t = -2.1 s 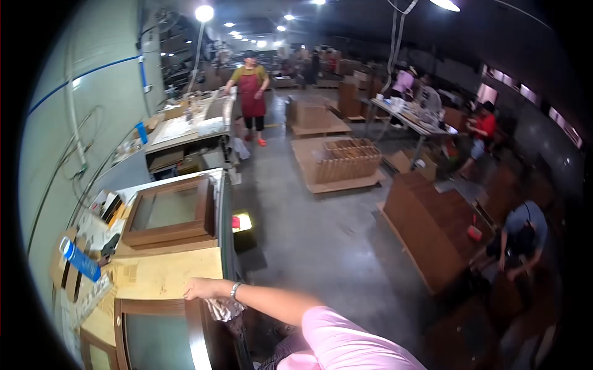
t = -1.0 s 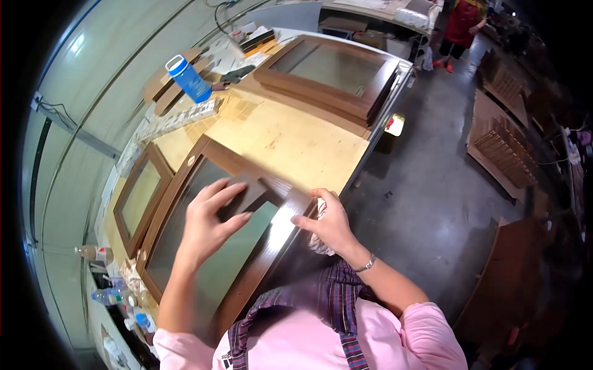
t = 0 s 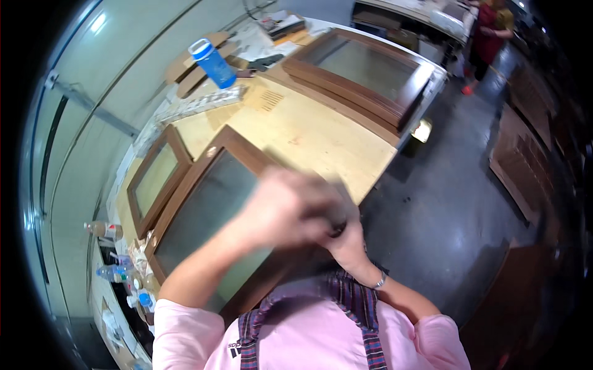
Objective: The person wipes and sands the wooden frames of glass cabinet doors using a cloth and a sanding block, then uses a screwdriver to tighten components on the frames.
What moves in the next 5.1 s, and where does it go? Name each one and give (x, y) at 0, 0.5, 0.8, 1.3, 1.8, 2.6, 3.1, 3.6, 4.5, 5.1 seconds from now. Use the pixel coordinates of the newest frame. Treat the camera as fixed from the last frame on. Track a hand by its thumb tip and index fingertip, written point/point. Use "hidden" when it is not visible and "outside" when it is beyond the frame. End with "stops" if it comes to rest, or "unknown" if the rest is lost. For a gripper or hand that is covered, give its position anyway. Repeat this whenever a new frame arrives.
large wood-framed glass cabinet door: (227, 222) (250, 220) (247, 217) (251, 227) (251, 227) (245, 226) (242, 232) (236, 238) (224, 246) (188, 264)
stained white cloth: (342, 239) (344, 237) (343, 238) (355, 208) (287, 139) (215, 161) (207, 172) (204, 174) (204, 172) (229, 219)
dark sanding block: (335, 205) (317, 176) (221, 107) (186, 252) (205, 290) (201, 334) (189, 301) (183, 275) stops
small gray and brown sponge: hidden hidden hidden (171, 321) (171, 321) (171, 321) (171, 321) (172, 320) (173, 317) (149, 292)
left hand: (312, 213)/(322, 187) (292, 180)/(301, 159) (220, 123)/(217, 110) (186, 266)/(179, 247) (220, 299)/(198, 282) (212, 340)/(190, 328) (192, 282)/(176, 276) (167, 276)/(155, 281) (185, 316)/(176, 311) (158, 286)/(155, 278)
right hand: (310, 232)/(328, 207) (317, 231)/(336, 205) (318, 230)/(337, 206) (321, 183)/(325, 175) (245, 121)/(250, 119) (171, 199)/(182, 191) (172, 198)/(185, 193) (173, 196)/(185, 190) (170, 195)/(177, 190) (246, 244)/(237, 223)

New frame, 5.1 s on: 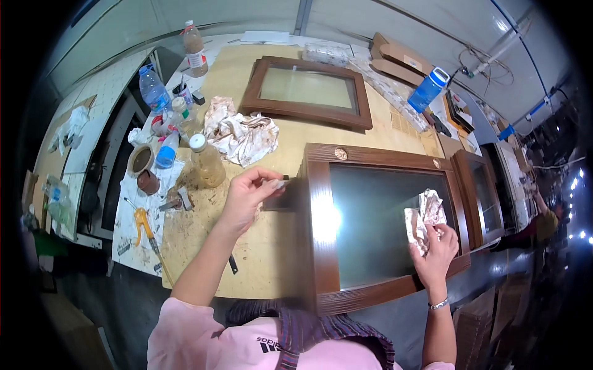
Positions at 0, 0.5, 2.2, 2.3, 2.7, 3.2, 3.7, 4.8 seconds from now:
stained white cloth: (424, 218) (429, 223) stops
small gray and brown sponge: (277, 185) hidden (142, 184) (140, 183) (141, 183) (143, 183) (145, 183) (145, 193)
left hand: (276, 186)/(279, 174) (302, 173)/(311, 167) (143, 189)/(142, 183) (140, 184)/(138, 179) (146, 176)/(146, 173) (150, 178)/(149, 176) (145, 182)/(142, 182) (143, 195)/(142, 190)
right hand: (416, 242)/(428, 226) (427, 246)/(432, 240) (437, 241)/(440, 225) stops

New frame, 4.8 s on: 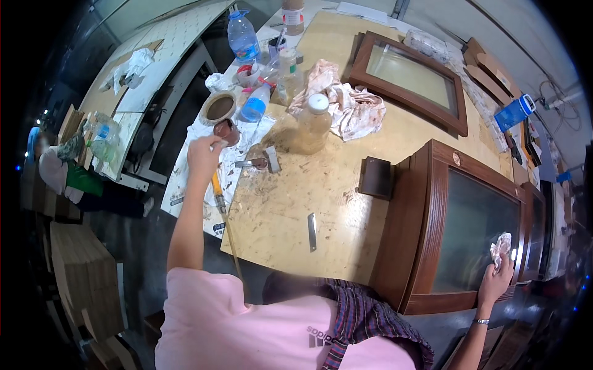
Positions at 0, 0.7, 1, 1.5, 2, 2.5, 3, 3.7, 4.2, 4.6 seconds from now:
stained white cloth: (500, 248) (499, 248) (498, 247) (498, 247) (499, 245) (497, 239) (494, 241) (495, 245) (401, 358) (429, 324)
small gray and brown sponge: (222, 143) (412, 156) (419, 139) (416, 182) (397, 295) (395, 298) (397, 318) (361, 308) (426, 321) (474, 287)
left hand: (219, 145)/(218, 140) (406, 162)/(411, 146) (423, 146)/(418, 134) (419, 190)/(413, 179) (396, 298)/(400, 287) (389, 302)/(394, 294) (389, 319)/(402, 315) (355, 310)/(365, 305) (415, 321)/(426, 306) (417, 331)/(436, 312)
right hand: (496, 266)/(503, 253) (492, 267)/(500, 256) (490, 267)/(499, 255) (490, 265)/(498, 254) (493, 262)/(500, 251) (491, 255)/(498, 246) (484, 257)/(495, 246) (486, 256)/(493, 250) (421, 344)/(416, 324) (463, 293)/(470, 280)

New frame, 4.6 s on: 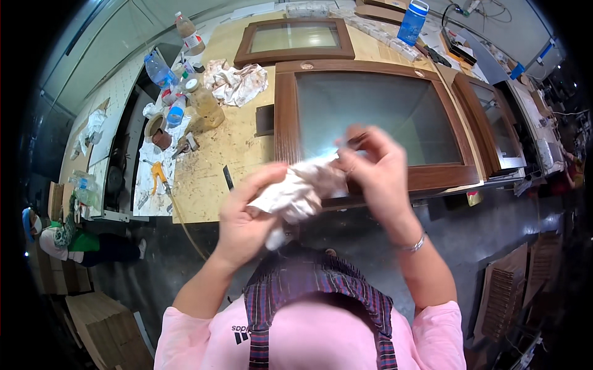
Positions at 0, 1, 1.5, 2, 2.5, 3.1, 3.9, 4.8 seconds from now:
stained white cloth: (296, 192) (324, 184) (289, 185) (280, 99) (297, 141) (297, 138) (302, 137) (300, 133)
small gray and brown sponge: (350, 143) (360, 137) (363, 136) (367, 136) (369, 134) (428, 192) hidden (475, 193)
left hand: (292, 207)/(288, 172) (314, 214)/(327, 203) (277, 211)/(291, 199) (268, 113)/(277, 101) (289, 162)/(298, 147) (300, 154)/(296, 142) (310, 147)/(307, 137) (299, 151)/(298, 141)
right hand: (334, 153)/(340, 139) (352, 145)/(360, 138) (354, 145)/(362, 140) (356, 147)/(366, 140) (363, 148)/(363, 130) (429, 202)/(435, 182) (367, 214)/(359, 194) (469, 197)/(478, 187)

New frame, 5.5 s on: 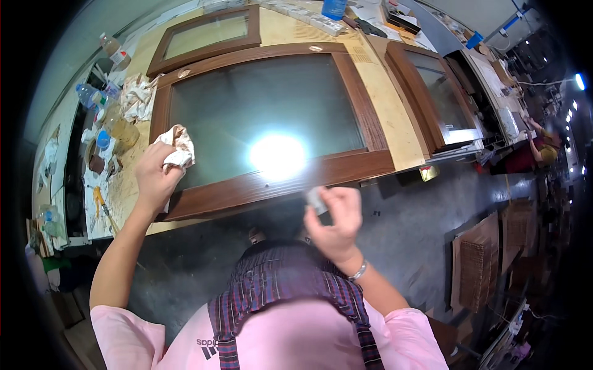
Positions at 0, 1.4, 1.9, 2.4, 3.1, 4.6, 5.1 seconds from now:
stained white cloth: (177, 147) (209, 182) (189, 158) (183, 156) (315, 163) (345, 134) (328, 132)
small gray and brown sponge: (317, 201) (401, 183) (328, 146) (339, 148) (365, 88) (368, 82) (287, 117)
left hand: (179, 165)/(177, 154) (213, 218)/(227, 192) (184, 172)/(187, 157) (187, 178)/(189, 162) (307, 202)/(333, 176) (338, 166)/(348, 134) (293, 132)/(289, 103)
right hand: (314, 207)/(323, 190) (396, 191)/(402, 174) (333, 151)/(326, 141) (342, 155)/(335, 148) (364, 88)/(361, 84) (372, 84)/(369, 71) (307, 140)/(302, 121)

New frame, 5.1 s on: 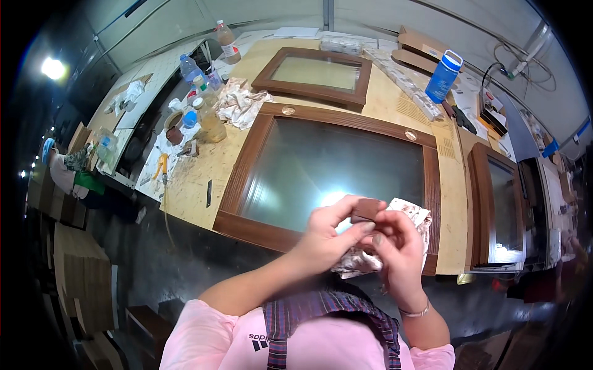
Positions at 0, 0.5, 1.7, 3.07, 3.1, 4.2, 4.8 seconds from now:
stained white cloth: (394, 236) (397, 237) (376, 217) (379, 183) (376, 185) (364, 212) (368, 210)
small gray and brown sponge: (367, 210) (239, 181) (191, 180) stops
yellow air blow gun: (162, 165) (162, 165) (168, 166) (284, 269) (279, 262) (266, 279) (244, 270)
left hand: (366, 226)/(374, 200) (231, 182)/(242, 170) (170, 175)/(166, 169) (265, 275)/(276, 248) (266, 277)/(276, 251) (256, 290)/(261, 267) (238, 283)/(235, 258)
right hand: (375, 236)/(378, 217) (416, 216)/(416, 196) (378, 236)/(380, 215) (373, 196)/(378, 186) (368, 201)/(374, 189) (375, 247)/(369, 226) (382, 244)/(372, 224)

